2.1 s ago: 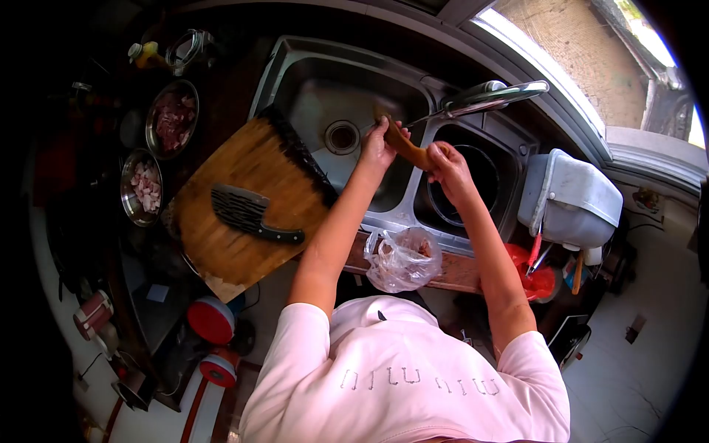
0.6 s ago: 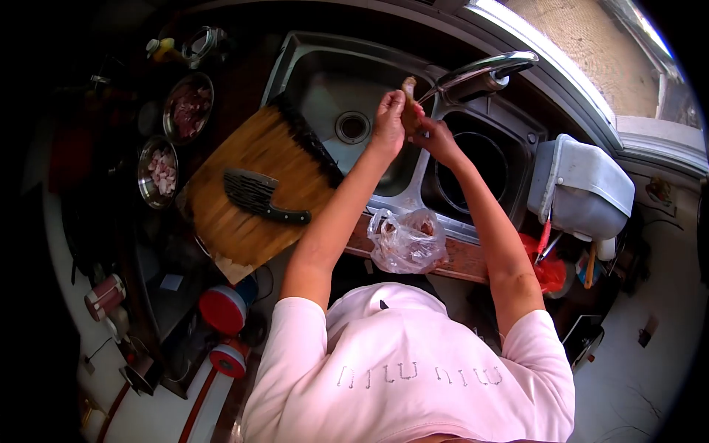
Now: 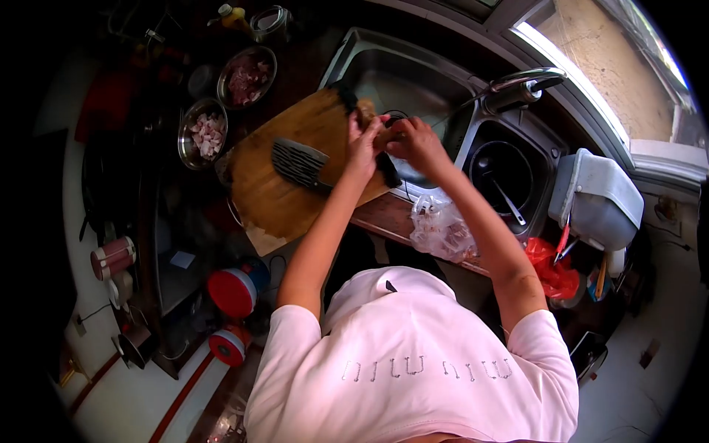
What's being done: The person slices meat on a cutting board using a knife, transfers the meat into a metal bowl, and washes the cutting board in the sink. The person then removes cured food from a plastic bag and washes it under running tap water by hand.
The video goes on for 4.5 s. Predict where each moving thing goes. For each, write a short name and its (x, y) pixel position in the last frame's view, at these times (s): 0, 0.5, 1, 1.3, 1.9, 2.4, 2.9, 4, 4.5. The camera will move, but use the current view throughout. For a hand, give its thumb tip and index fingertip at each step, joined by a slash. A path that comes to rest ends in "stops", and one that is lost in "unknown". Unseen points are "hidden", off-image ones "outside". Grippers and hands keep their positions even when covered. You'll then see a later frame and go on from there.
brown cured food strip: (374, 124) (295, 144) (314, 150) (318, 149) (282, 151) (283, 143) (292, 147) (293, 141) (297, 149)
black-handled cleaver: (307, 166) (320, 174) (445, 120) (423, 124) (354, 140) (344, 155) (319, 163) (278, 146) (327, 163)
left hand: (377, 118)/(365, 108) (276, 127)/(275, 122) (305, 136)/(312, 132) (313, 140)/(313, 132) (300, 156)/(273, 145) (306, 163)/(312, 152) (312, 181)/(315, 169) stops
right hand: (394, 141)/(399, 129) (341, 192)/(334, 181) (448, 141)/(458, 128) (424, 143)/(432, 132) (365, 162)/(375, 158) (362, 174)/(367, 169) (338, 178)/(342, 175) (290, 157)/(293, 151) (339, 175)/(344, 170)

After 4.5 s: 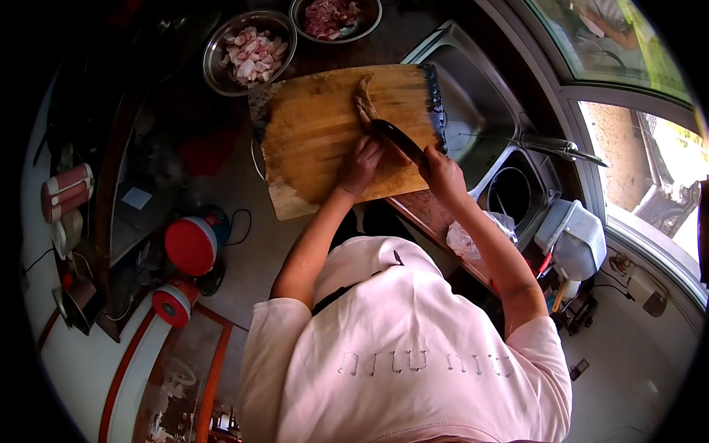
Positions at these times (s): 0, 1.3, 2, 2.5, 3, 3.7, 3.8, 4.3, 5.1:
brown cured food strip: (369, 114) (375, 118) (372, 111) (407, 134) (510, 150) (496, 153) (496, 154) (491, 151) (500, 150)
black-handled cleaver: (401, 143) (419, 166) (412, 109) stops
left hand: (377, 155)/(382, 147) (379, 153)/(384, 147) (377, 136)/(366, 124) (405, 139)/(402, 128) (504, 146)/(507, 139) (494, 137)/(495, 137) (497, 140)/(498, 139) (488, 157)/(486, 145) (495, 143)/(494, 141)
right hand: (423, 163)/(430, 160) (438, 187)/(444, 185) (393, 137)/(396, 131) (418, 135)/(417, 134) (521, 147)/(519, 137) (503, 145)/(499, 140) (498, 142)/(496, 139) (500, 136)/(492, 138) (505, 129)/(495, 134)

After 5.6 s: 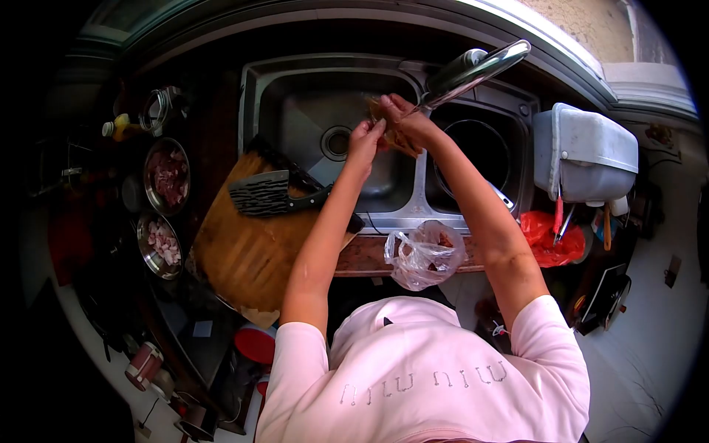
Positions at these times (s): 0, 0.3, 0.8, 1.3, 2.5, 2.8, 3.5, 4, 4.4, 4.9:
brown cured food strip: (390, 127) (374, 117) (366, 106) (364, 101) (361, 115) (354, 110) (344, 120) (346, 120) (360, 122) (376, 123)
left hand: (381, 121)/(382, 124) (369, 114)/(370, 110) (364, 108)/(365, 112) (357, 97)/(360, 99) (351, 104)/(350, 104) (348, 106)/(345, 103) (334, 116)/(335, 117) (332, 115)/(333, 117) (348, 117)/(352, 117) (383, 131)/(377, 117)
right hand: (380, 99)/(379, 107) (380, 124)/(380, 129) (371, 118)/(369, 123) (375, 124)/(366, 117) (380, 135)/(377, 126) (375, 119)/(373, 121) (373, 125)/(371, 122) (373, 127)/(372, 124) (377, 122)/(373, 119) (388, 134)/(390, 144)

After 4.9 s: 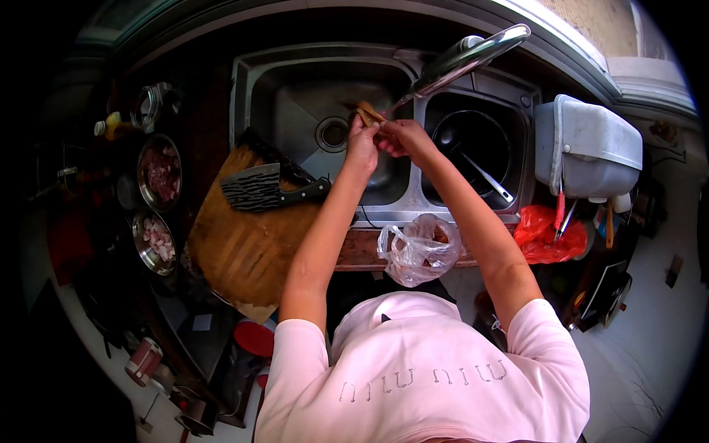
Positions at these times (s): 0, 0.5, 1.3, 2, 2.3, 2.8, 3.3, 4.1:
brown cured food strip: (369, 114) (367, 118) (368, 140) (364, 132) (368, 139) (329, 174) (309, 192) (288, 237)
brown cured food piece: (369, 135) (369, 135) (369, 135) (369, 135) (369, 135) (341, 120) (347, 119) (369, 117)
left hand: (377, 121)/(371, 108) (376, 132)/(377, 118) (373, 156)/(375, 145) (372, 149)/(373, 137) (374, 151)/(377, 140) (340, 204)/(336, 181) (312, 229)/(310, 206) (384, 118)/(385, 115)
right hand: (381, 125)/(384, 135) (369, 118)/(367, 124) (366, 108)/(362, 117) (363, 121)/(363, 125) (365, 111)/(369, 120) (360, 134)/(352, 118) (374, 109)/(374, 110) (384, 105)/(380, 116)

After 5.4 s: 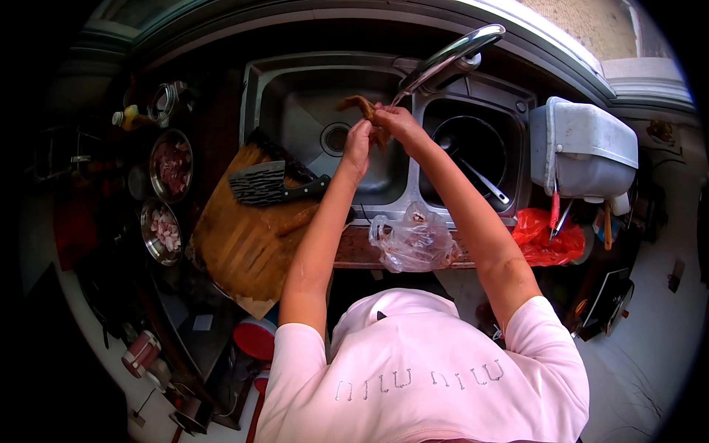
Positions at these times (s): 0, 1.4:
brown cured food piece: (363, 110) (340, 104)
left hand: (370, 126)/(380, 119) (360, 112)/(349, 102)
right hand: (373, 113)/(368, 118) (364, 123)/(359, 131)

